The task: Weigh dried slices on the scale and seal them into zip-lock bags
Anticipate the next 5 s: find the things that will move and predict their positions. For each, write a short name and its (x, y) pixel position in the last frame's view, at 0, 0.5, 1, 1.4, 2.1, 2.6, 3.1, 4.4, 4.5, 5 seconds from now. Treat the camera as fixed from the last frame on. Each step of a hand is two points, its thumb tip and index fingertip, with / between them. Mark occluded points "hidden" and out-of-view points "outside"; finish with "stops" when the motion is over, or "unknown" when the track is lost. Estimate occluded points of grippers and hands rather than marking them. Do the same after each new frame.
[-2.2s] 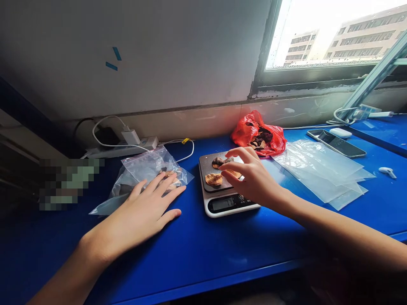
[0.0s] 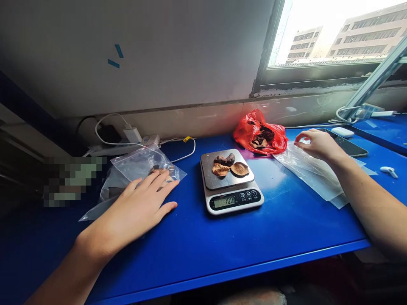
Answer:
clear zip-lock bag: (321, 168) (313, 167) (342, 130) (296, 249) (259, 268) (259, 266) (248, 272) (191, 260) (180, 257) (188, 251)
left hand: (171, 203)/(177, 179) (175, 205)/(179, 182) (173, 206)/(180, 183) (202, 214)/(215, 202) (215, 220)/(220, 212) (217, 221)/(216, 225) (210, 225)/(211, 234) (190, 187)/(194, 181) (188, 191)/(194, 183) (228, 245)/(217, 189)
right hand: (295, 145)/(295, 145) (292, 148)/(291, 148) (313, 125)/(315, 123) (258, 200)/(256, 212) (225, 214)/(220, 215) (230, 218)/(223, 220) (231, 226)/(224, 228) (228, 201)/(220, 193) (229, 201)/(222, 188) (224, 221)/(215, 204)

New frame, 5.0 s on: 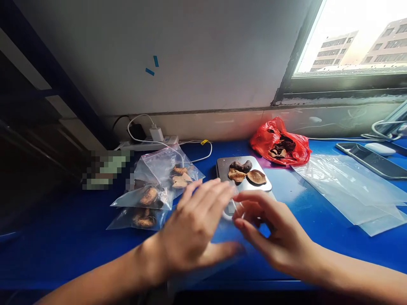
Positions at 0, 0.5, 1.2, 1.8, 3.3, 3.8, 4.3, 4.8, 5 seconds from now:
clear zip-lock bag: (207, 246) (221, 242) (223, 241) (208, 207) (212, 210) (213, 210) (212, 210) (212, 208) (211, 206)
round brown dried slice: (256, 177) (256, 177) (256, 177) (256, 177) (256, 183) (255, 181) (208, 211) stops
tan dried slice: (237, 176) (237, 176) (237, 176) (237, 176) (237, 176) (237, 176) (237, 176) (239, 178) (245, 171)
left hand: (243, 249)/(235, 192) (235, 260)/(250, 215) (231, 264)/(251, 216) (225, 232)/(231, 185) (230, 237)/(232, 186) (232, 239)/(234, 185) (233, 238)/(234, 186) (230, 232)/(233, 186) (231, 233)/(230, 184)
right hand: (240, 224)/(234, 206) (245, 239)/(240, 252) (234, 252)/(220, 239) (257, 175)/(256, 167) (259, 182)/(255, 175) (265, 183)/(259, 175) (251, 195)/(242, 191) (240, 180)/(234, 179) (249, 181)/(244, 178)

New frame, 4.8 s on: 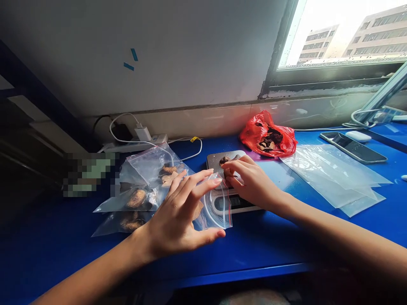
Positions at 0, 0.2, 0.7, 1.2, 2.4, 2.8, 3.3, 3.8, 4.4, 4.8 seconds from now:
clear zip-lock bag: (201, 206) (200, 205) (200, 205) (200, 204) (199, 210) (207, 218) (218, 221) (241, 265) stops
tan dried slice: (228, 174) (233, 166) (213, 199) (210, 199) hidden hidden hidden hidden hidden hidden
dark curled dried slice: (228, 160) (228, 160) (228, 160) (232, 167) (204, 201) (205, 227) (215, 233) hidden hidden hidden
left hand: (220, 229)/(220, 183) (222, 230)/(217, 181) (223, 230)/(216, 180) (222, 227)/(215, 179) (224, 223)/(208, 168) (198, 173)/(194, 183) (197, 177)/(194, 182) (218, 208)/(219, 213) (217, 205)/(218, 210) (219, 205)/(220, 210)
right hand: (230, 176)/(223, 175) (237, 176)/(232, 174) (235, 198)/(228, 191) (237, 169)/(236, 167) (225, 207)/(233, 218) (237, 179)/(230, 172) (239, 176)/(233, 166) (227, 209)/(226, 213) (226, 203)/(224, 206) (227, 207)/(217, 203)

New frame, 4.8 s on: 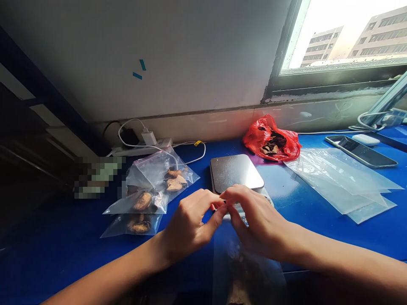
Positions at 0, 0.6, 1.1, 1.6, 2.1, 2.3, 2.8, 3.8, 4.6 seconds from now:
clear zip-lock bag: (245, 267) (237, 254) (218, 233) (173, 171) (188, 161) (186, 161) (185, 165) (186, 172) (186, 172)
left hand: (223, 209)/(224, 213) (211, 199)/(213, 205) (190, 194)/(196, 197) (150, 143)/(151, 138) (195, 182)/(196, 172) (192, 184)/(192, 171) (184, 196)/(189, 173) (187, 196)/(193, 176) (200, 167)/(214, 155)
right hand: (231, 211)/(221, 206) (238, 198)/(227, 190) (251, 180)/(246, 180) (277, 150)/(272, 149) (275, 151)/(272, 154) (271, 157)/(271, 159) stops

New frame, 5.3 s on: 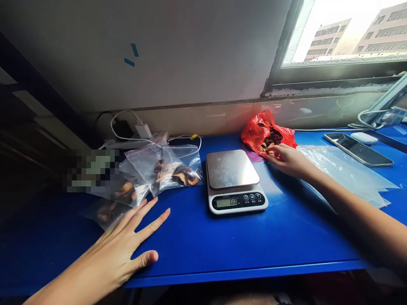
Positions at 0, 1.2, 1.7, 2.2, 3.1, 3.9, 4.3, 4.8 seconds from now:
orange-brown dried slice: hidden hidden hidden (266, 147) (235, 170) stops
right hand: (266, 157)/(265, 157) (265, 153)/(261, 150) (265, 152)/(263, 149) (268, 148)/(265, 145) (249, 163)/(245, 154) (272, 145)/(266, 144) (283, 147)/(273, 144) (270, 153)/(265, 142)

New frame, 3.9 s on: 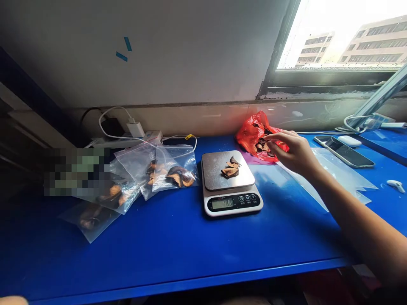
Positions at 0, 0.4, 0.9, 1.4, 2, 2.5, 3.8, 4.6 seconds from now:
right hand: (267, 146)/(261, 145) (276, 148)/(267, 146) (264, 154)/(260, 143) (263, 146)/(259, 148) (261, 150)/(257, 150) (265, 150)/(258, 147) (264, 149)/(261, 150) (261, 151)/(257, 150)

